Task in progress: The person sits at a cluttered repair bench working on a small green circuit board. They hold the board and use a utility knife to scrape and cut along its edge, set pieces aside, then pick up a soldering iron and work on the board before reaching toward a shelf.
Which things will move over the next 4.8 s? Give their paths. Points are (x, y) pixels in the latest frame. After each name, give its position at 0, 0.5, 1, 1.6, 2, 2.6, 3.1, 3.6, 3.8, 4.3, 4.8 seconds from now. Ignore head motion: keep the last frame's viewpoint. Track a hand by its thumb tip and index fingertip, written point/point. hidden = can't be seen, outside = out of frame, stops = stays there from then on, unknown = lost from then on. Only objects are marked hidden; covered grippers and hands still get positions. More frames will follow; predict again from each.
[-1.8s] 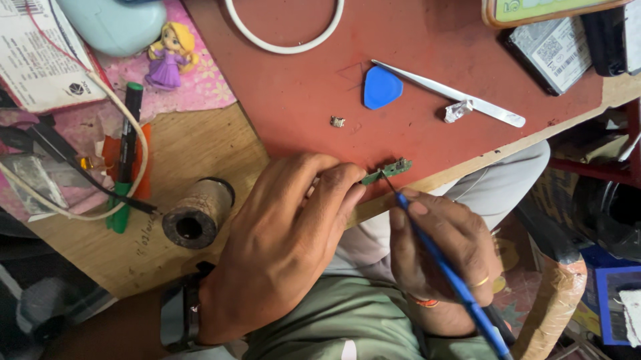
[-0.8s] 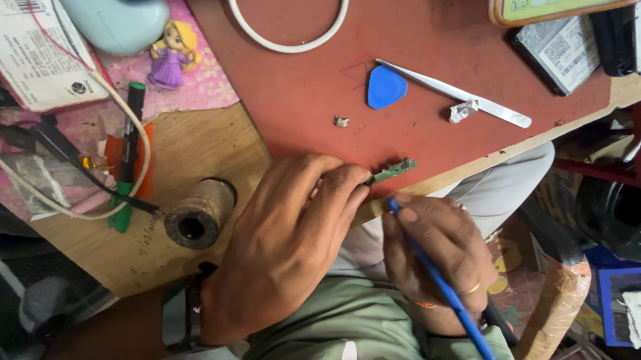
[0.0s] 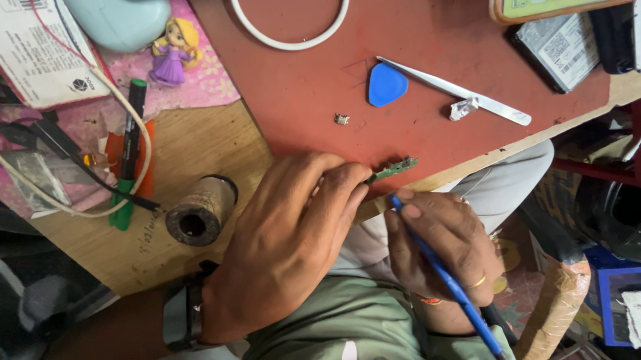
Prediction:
small green circuit board: (391, 170) (390, 170) (393, 169) (392, 169) (391, 170) (382, 177) (383, 175) (386, 181) (400, 200) (437, 217) (420, 175)
blue utility knife: (448, 277) (456, 280) (455, 269) (459, 268) (456, 266) (449, 264) (447, 260) (590, 202) (395, 77) (331, 49) (331, 49)
left hand: (358, 196)/(362, 167) (359, 195)/(367, 168) (360, 188)/(368, 164) (364, 188)/(367, 166) (364, 191)/(367, 168) (360, 183)/(365, 159) (358, 178)/(365, 158) (342, 185)/(352, 164) (348, 220)/(359, 208) (384, 244)/(404, 248) (382, 204)/(390, 200)
right hand: (391, 203)/(419, 206) (395, 219)/(431, 222) (399, 208)/(429, 208) (403, 206)/(433, 209) (407, 207)/(440, 215) (390, 221)/(411, 207) (393, 214)/(413, 208) (495, 180)/(524, 168) (418, 142)/(440, 116) (523, 47)/(549, 5) unknown

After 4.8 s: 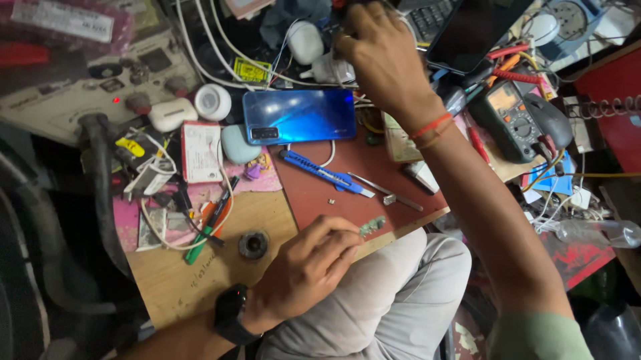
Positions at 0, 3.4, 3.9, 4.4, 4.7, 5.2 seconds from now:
small green circuit board: (370, 228) hidden (299, 238) (318, 257) (344, 242) (344, 225)
clear bottle with nozzle: (596, 233) (604, 250) (595, 249) hidden hidden hidden
left hand: (353, 248)/(357, 240) (253, 226)/(249, 221) (287, 236)/(281, 231) (307, 279)/(289, 277) (333, 264)/(319, 259) (335, 245)/(324, 231)
right hand: (350, 48)/(339, 40) outside outside (575, 256)/(572, 248) (521, 279)/(522, 263) (388, 292)/(385, 276)

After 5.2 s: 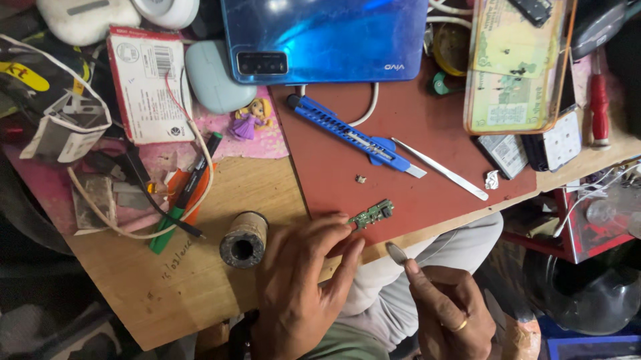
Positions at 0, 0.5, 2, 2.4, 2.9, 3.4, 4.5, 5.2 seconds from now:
small cleaning brush with red handle: (413, 272) (384, 239) (380, 241) (381, 262) (382, 245) (389, 252) (393, 271) (385, 256)
left hand: (354, 237)/(343, 224) (352, 237)/(342, 222) (352, 241)/(346, 229) (351, 243)/(342, 234) (350, 242)/(335, 227) (349, 244)/(348, 225) (343, 250)/(361, 223) (350, 241)/(339, 226)
right hand: (409, 281)/(410, 269) (407, 280)/(384, 243) (407, 282)/(388, 251) (400, 281)/(377, 250) (405, 285)/(384, 250) (406, 288)/(384, 246) (407, 307)/(397, 269) (404, 295)/(383, 250)

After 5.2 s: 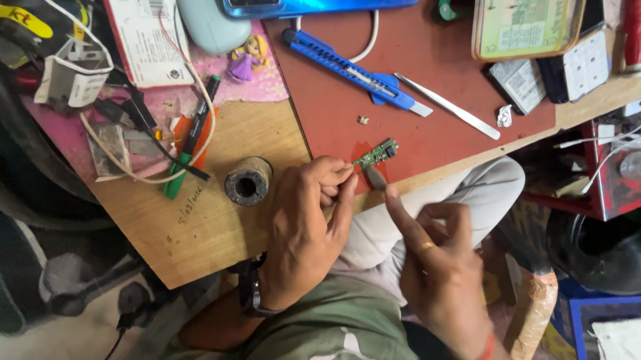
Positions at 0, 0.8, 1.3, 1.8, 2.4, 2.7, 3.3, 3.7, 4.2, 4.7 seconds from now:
small cleaning brush with red handle: (391, 196) (455, 204) (391, 177) (369, 188) (501, 209) (501, 218) (382, 170) (392, 172) (394, 170) (386, 163)
left hand: (353, 179)/(341, 161) (340, 186)/(332, 159) (342, 208)/(347, 175) (342, 204)/(346, 174) (360, 182)/(356, 160) (358, 180)/(354, 163) (348, 203)/(361, 174) (345, 201)/(362, 174) (353, 196)/(363, 175) (354, 191)/(362, 174)
right hand: (411, 235)/(388, 188) (445, 227)/(454, 206) (409, 218)/(385, 182) (407, 221)/(381, 177) (492, 221)/(514, 200) (480, 231)/(502, 207) (418, 210)/(390, 175) (420, 217)/(394, 176) (418, 208)/(395, 163) (414, 209)/(392, 167)

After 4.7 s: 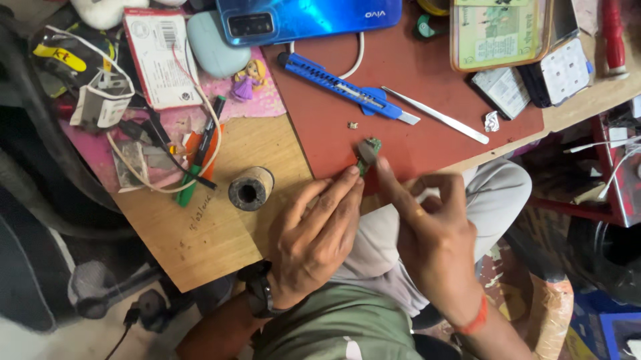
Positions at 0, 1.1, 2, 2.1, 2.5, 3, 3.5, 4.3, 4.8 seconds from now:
small green circuit board: (367, 156) (366, 161) (366, 150) (363, 148) (367, 148) (374, 145) (373, 153) stops
blue utility knife: (348, 88) (348, 88) (348, 88) (348, 88) (348, 88) (348, 88) (348, 88) (337, 52) (339, 56)
small cleaning brush with red handle: (383, 170) (417, 157) (590, 103) (611, 45) (635, 10) stops
round flux tin: outside outside outside outside outside (409, 47) (411, 142) (410, 133) (425, 129)
silver tweezers: (436, 114) (436, 114) (436, 114) (436, 114) (436, 114) (436, 114) (436, 114) (434, 93) (434, 91)
blue plastic pry pick: (373, 101) (373, 101) (373, 101) (373, 101) (373, 101) (373, 101) (373, 101) (385, 46) (382, 57)
left hand: (351, 197)/(357, 180) (352, 188)/(336, 166) (352, 171)/(349, 171) (351, 169)/(347, 173) (357, 170)/(353, 174) (368, 176)/(362, 161) (350, 166)/(365, 118) (381, 126)/(392, 80) (366, 174)/(374, 123)
right hand: (412, 214)/(387, 173) (426, 201)/(400, 165) (578, 127)/(607, 100) (605, 93)/outside (450, 27)/outside (422, 78)/(425, 52) (434, 169)/(424, 155) (408, 159)/(441, 108) (400, 154)/(445, 84)

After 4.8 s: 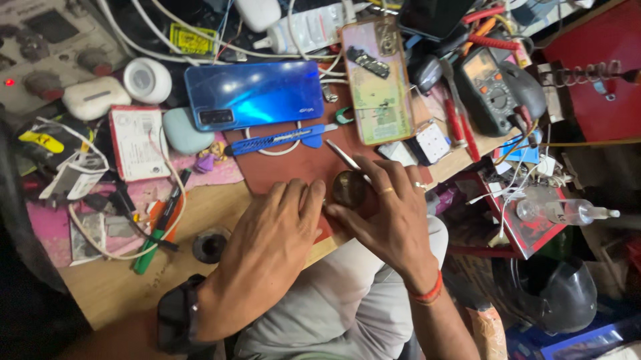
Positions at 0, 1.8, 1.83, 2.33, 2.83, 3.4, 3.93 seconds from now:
round flux tin: (350, 189) (338, 199) (338, 198) (334, 201) (347, 200) (346, 192) (346, 192)
left hand: (309, 228)/(311, 187) (266, 226)/(272, 195) (266, 226)/(271, 195) unknown
right hand: (335, 211)/(357, 157) (344, 225)/(345, 196) (344, 226)/(344, 198) (342, 225)/(344, 195) (357, 238)/(372, 203) (395, 265)/(398, 217) (322, 245)/(312, 214)

